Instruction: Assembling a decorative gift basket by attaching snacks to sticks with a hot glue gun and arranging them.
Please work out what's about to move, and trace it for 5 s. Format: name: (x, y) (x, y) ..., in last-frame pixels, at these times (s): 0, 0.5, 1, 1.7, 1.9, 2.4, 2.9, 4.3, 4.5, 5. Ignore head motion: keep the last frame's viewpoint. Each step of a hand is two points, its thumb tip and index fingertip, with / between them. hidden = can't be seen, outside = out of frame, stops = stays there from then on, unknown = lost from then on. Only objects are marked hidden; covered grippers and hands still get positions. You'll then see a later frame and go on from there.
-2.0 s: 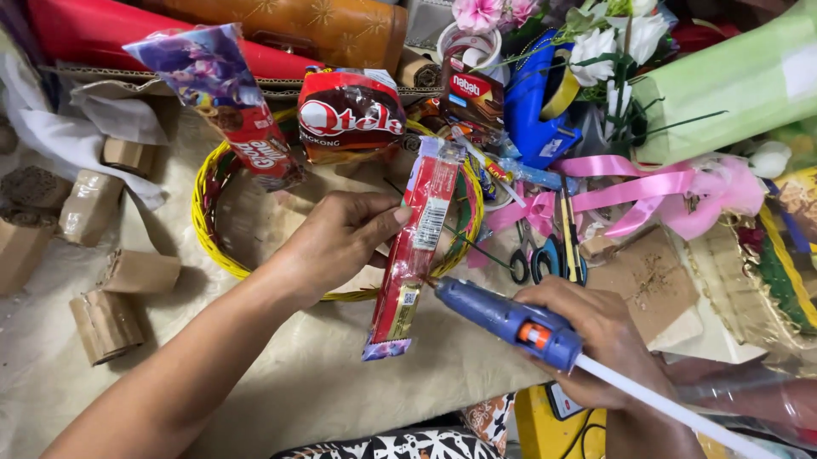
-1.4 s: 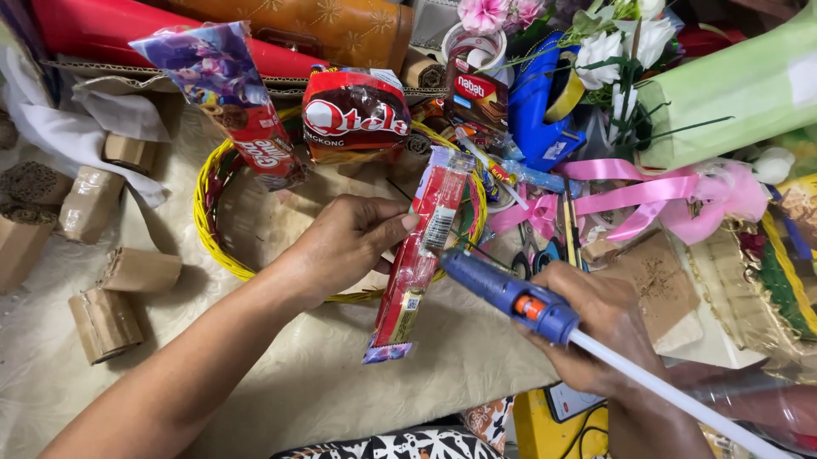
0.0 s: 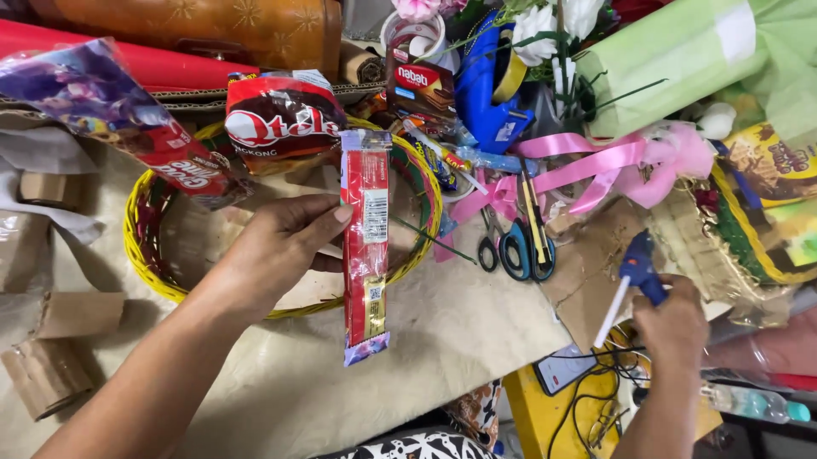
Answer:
red Good Time cookie packet: (365, 246) (357, 240) (352, 235) (371, 238) (365, 231) (352, 215) (351, 205) stops
blue hot glue gun: (637, 265) (609, 250) (617, 263) stops
thin green stick: (423, 233) (423, 233) (423, 233) (463, 212) (515, 221) (437, 335) (409, 289) (394, 261) stops
left hand: (349, 211)/(373, 210) (338, 203)/(364, 207) (333, 201)/(359, 207) (356, 205)/(378, 203) (350, 199)/(371, 196) (327, 186)/(355, 189) (325, 184)/(353, 180) stops
right hand: (640, 301)/(659, 287) (588, 243)/(600, 217) (436, 250)/(412, 223) (534, 209)/(498, 208) (604, 206)/(557, 218) (449, 382)/(443, 414) (430, 320)/(425, 342) (423, 307)/(424, 300) (418, 303)/(419, 298) (416, 304)/(415, 299)

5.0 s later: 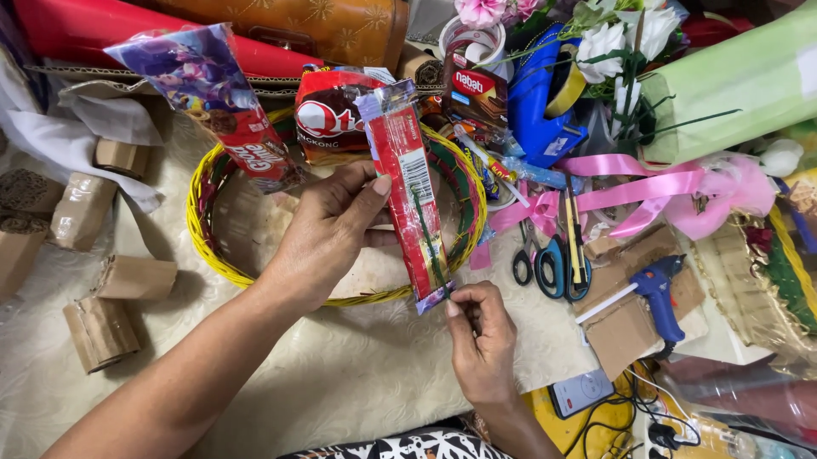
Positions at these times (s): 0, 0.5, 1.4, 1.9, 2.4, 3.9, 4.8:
red Good Time cookie packet: (407, 198) (407, 197) (414, 192) (410, 191) (403, 195) (400, 189) (382, 157)
left hand: (388, 180)/(410, 178) (399, 203)/(410, 177) (416, 238)/(421, 174) (423, 238)/(419, 186) (420, 226)/(410, 193) (419, 217)/(411, 186) (412, 207)/(405, 160)
right hand: (452, 307)/(451, 301) (456, 304)/(454, 304) (465, 295)/(461, 299) (462, 298)/(469, 284) (462, 304)/(460, 300) (454, 302)/(450, 263) (444, 307)/(425, 288)

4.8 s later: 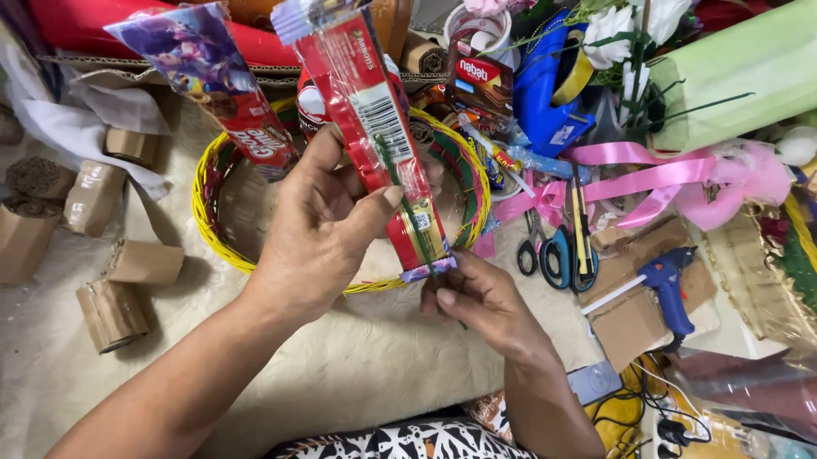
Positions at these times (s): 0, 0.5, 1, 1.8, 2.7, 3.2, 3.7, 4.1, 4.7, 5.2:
red Good Time cookie packet: (375, 140) (379, 150) (386, 165) (408, 168) (440, 180) (442, 183) (446, 186) (444, 186) (444, 191) (449, 194)
thin green stick: (417, 238) (412, 235) (419, 244) (434, 236) (436, 255) (439, 255) (440, 257) (438, 258) (436, 263) (428, 269)
left hand: (402, 188)/(395, 141) (403, 191)/(398, 146) (407, 196)/(401, 156) (451, 242)/(440, 202) (459, 255)/(454, 205) (459, 256)/(456, 206) (459, 261)/(457, 214) (458, 262)/(456, 213) (455, 260)/(454, 213) (448, 261)/(459, 217)
right hand: (440, 293)/(422, 274) (433, 289)/(436, 289) (435, 297)/(425, 261) (450, 291)/(435, 262) (572, 104)/(572, 110) (582, 116)/(578, 115) (578, 126)/(570, 145) (570, 125)/(561, 144) (557, 141)/(551, 165) (535, 196)/(521, 200)

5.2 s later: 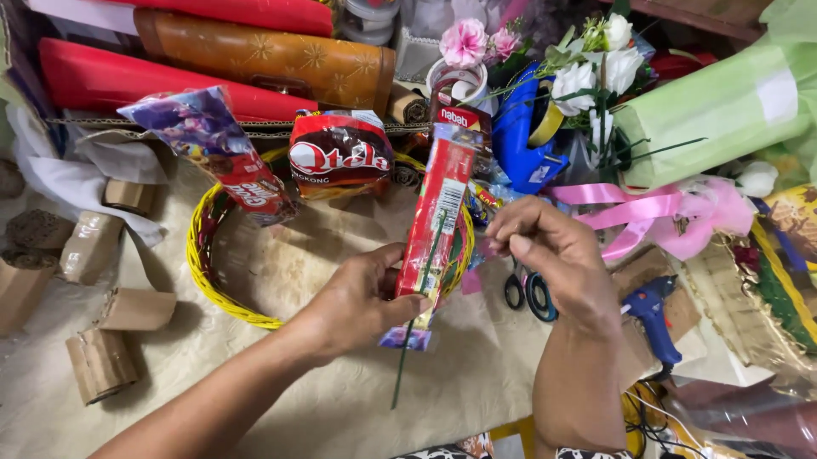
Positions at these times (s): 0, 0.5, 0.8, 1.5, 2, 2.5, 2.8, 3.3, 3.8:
red Good Time cookie packet: (434, 236) (428, 269) (426, 275) (433, 293) (432, 295) (440, 309) (422, 306) (433, 246) (419, 223)
thin green stick: (416, 309) (387, 335) (380, 343) (375, 353) (375, 355) (387, 372) (381, 367) (397, 323) (388, 301)
left hand: (435, 300)/(445, 257) (420, 320)/(441, 285) (413, 324)/(440, 287) (407, 345)/(447, 308) (412, 346)/(446, 309) (420, 361)/(434, 344) (421, 351)/(439, 331) (418, 314)/(438, 277) (415, 290)/(427, 230)
right hand: (514, 238)/(501, 240) (489, 272)/(476, 280) (481, 278)/(468, 286) (469, 294)/(462, 288) (466, 296)/(451, 264) (457, 257)/(447, 204) (445, 335)/(425, 248) (584, 174)/(577, 162) (552, 146)/(550, 157)

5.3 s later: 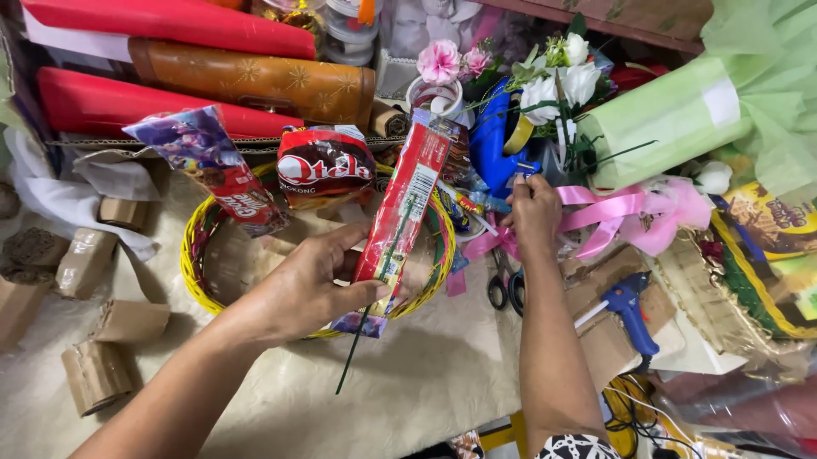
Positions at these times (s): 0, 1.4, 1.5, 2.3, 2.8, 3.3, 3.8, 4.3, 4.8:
red Good Time cookie packet: (401, 219) (394, 261) (393, 261) (394, 248) (403, 216) (443, 175) (367, 194) (369, 191) (433, 123)
thin green stick: (374, 296) (359, 331) (359, 333) (374, 330) (392, 306) (407, 257) (370, 352) (369, 363) hidden
left hand: (391, 288)/(404, 225) (392, 304)/(424, 260) (394, 305)/(425, 259) (397, 294)/(421, 259) (396, 277)/(412, 213) (395, 255)/(388, 197) (378, 252)/(404, 221) (379, 245)/(399, 253) (382, 262)/(382, 255)
right hand: (520, 179)/(508, 195) (401, 298)/(394, 289) (401, 295)/(389, 284) (395, 287)/(377, 272) (456, 282)/(437, 249) (415, 250)/(419, 243) (398, 282)/(399, 267) (381, 278)/(361, 257) (410, 193)/(409, 179)

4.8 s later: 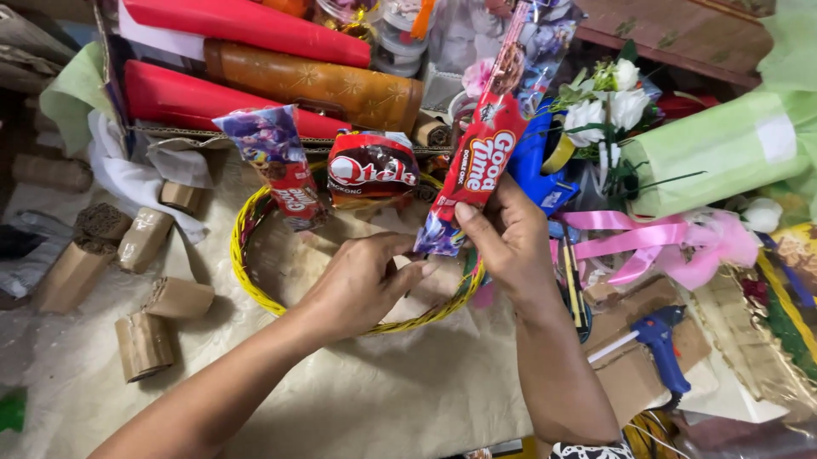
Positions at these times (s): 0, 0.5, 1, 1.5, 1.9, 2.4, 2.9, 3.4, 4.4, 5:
red Good Time cookie packet: (492, 134) (486, 138) (463, 145) (393, 194) (371, 183) (338, 302) (363, 409) (352, 396) (349, 397) (392, 260)
thin green stick: hidden hidden hidden hidden hidden (410, 324) (401, 365) (413, 336) (477, 314) (451, 377)
left hand: (424, 264)/(423, 258) (429, 264)/(432, 268) (435, 276)/(438, 279) (430, 241)/(430, 212) (403, 223)/(396, 180) (416, 356)/(412, 312) (421, 317)/(447, 297) (415, 311)/(451, 320) (399, 339)/(426, 363) (376, 191)/(427, 208)
right hand: (462, 200)/(461, 186) (453, 206)/(453, 195) (449, 210)/(444, 198) (454, 248)/(452, 236) (490, 258)/(485, 264) (477, 334)/(477, 343) (447, 310)/(454, 319) (453, 291)/(458, 304) (564, 261)/(567, 269) (504, 386)/(497, 404)

